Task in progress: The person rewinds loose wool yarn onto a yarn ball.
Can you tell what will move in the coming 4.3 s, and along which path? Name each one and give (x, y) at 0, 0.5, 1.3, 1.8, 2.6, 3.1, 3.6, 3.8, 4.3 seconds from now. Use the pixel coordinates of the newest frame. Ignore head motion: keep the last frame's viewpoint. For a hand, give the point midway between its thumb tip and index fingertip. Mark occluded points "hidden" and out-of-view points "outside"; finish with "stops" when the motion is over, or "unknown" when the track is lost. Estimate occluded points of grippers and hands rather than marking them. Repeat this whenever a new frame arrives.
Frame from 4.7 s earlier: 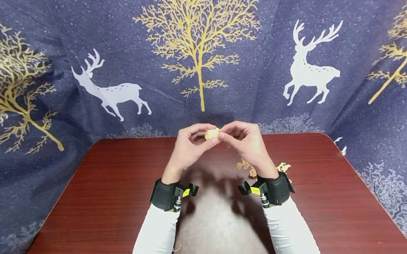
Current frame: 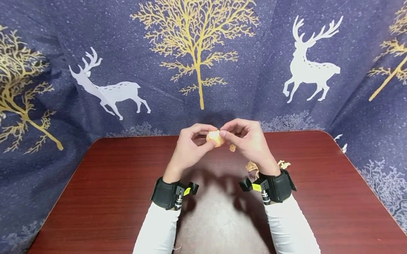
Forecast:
pale yellow yarn ball: (215, 138) (220, 145) (210, 128) (207, 124) (221, 144) (223, 146) (223, 146) (215, 136) (196, 116)
left hand: (215, 136) (219, 142) (208, 125) (207, 123) (220, 145) (221, 148) (221, 144) (211, 133) (192, 118)
right hand: (221, 132) (222, 131) (217, 134) (214, 139) (225, 132) (225, 131) (225, 130) (223, 130) (214, 136)

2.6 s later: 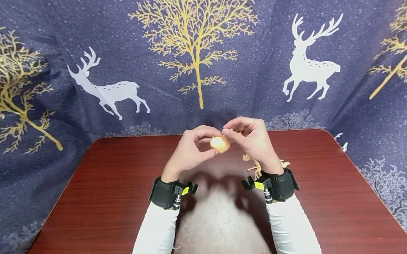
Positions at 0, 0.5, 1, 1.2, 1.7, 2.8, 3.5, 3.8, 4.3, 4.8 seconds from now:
pale yellow yarn ball: (220, 143) (222, 145) (222, 146) (214, 136) (195, 116) (222, 157) (184, 114) (193, 121) (218, 152) (220, 162)
left hand: (219, 144) (220, 147) (220, 144) (210, 133) (191, 118) (218, 159) (181, 115) (193, 121) (217, 153) (214, 163)
right hand: (224, 131) (225, 130) (224, 129) (223, 129) (213, 136) (227, 122) (214, 148) (220, 148) (247, 121) (240, 118)

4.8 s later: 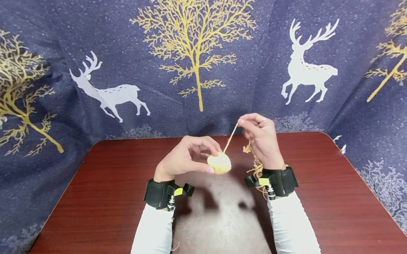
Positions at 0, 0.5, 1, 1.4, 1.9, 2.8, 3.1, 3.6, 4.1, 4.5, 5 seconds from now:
pale yellow yarn ball: (219, 163) (205, 127) (204, 129) (217, 143) (222, 155) (205, 128) (196, 119) (192, 123) (197, 129) (219, 154) (219, 150)
tangle of loose yellow yarn: (257, 168) (255, 172) (252, 173) (254, 170) (255, 170) (251, 174) (249, 175) (248, 175) (253, 172) stops
left hand: (214, 165) (200, 129) (204, 129) (216, 144) (220, 156) (197, 128) (192, 119) (192, 123) (197, 129) (217, 153) (215, 148)
right hand: (239, 120) (214, 144) (213, 149) (229, 128) (243, 118) (217, 135) (211, 140) (211, 141) (233, 126) (242, 119) (232, 122)

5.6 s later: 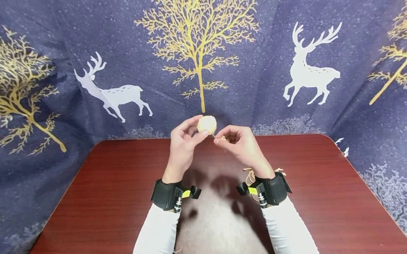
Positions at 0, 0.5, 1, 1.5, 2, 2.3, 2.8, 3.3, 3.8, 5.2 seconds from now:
pale yellow yarn ball: (207, 126) (208, 133) (224, 157) (223, 146) (208, 126) (201, 122) (199, 121) (211, 135) (225, 152) (217, 144)
tangle of loose yellow yarn: (252, 176) (252, 174) (255, 174) (252, 175) (251, 176) (251, 176) (251, 176) (252, 175) (249, 173) (244, 170)
left hand: (204, 124) (208, 133) (225, 157) (221, 145) (206, 127) (200, 122) (197, 120) (213, 135) (223, 153) (217, 142)
right hand: (215, 140) (222, 133) (234, 124) (225, 129) (218, 137) (217, 138) (217, 138) (223, 135) stops

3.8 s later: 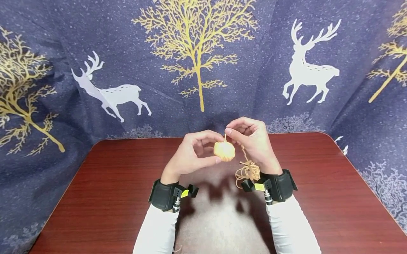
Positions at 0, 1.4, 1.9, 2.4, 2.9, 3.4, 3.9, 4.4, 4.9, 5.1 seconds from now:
pale yellow yarn ball: (224, 151) (216, 143) (220, 145) (208, 129) (204, 127) (215, 143) (223, 151) (212, 133) (203, 126) (209, 134)
tangle of loose yellow yarn: (249, 172) (243, 169) (243, 169) (242, 170) (238, 171) (237, 169) stops
left hand: (222, 152) (216, 142) (218, 144) (202, 127) (201, 125) (214, 140) (221, 149) (207, 131) (202, 125) (208, 133)
right hand: (226, 130) (224, 132) (223, 132) (216, 138) (214, 140) (219, 136) (223, 134) (220, 135) (215, 141) (216, 140)

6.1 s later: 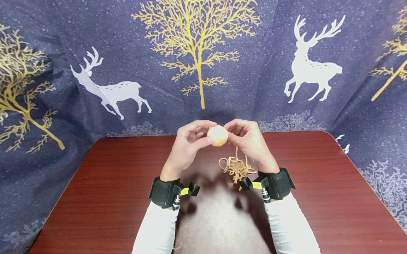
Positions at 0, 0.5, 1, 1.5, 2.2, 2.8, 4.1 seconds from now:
pale yellow yarn ball: (218, 135) (204, 122) (213, 146) (218, 147) (199, 121) (220, 153) (199, 127)
tangle of loose yellow yarn: (237, 168) (235, 167) (236, 166) (237, 165) (230, 163) (235, 160) (234, 169)
left hand: (215, 134) (200, 120) (215, 145) (215, 146) (196, 120) (219, 152) (197, 126)
right hand: (221, 133) (215, 139) (223, 133) (224, 131) (217, 141) (239, 121) (221, 144)

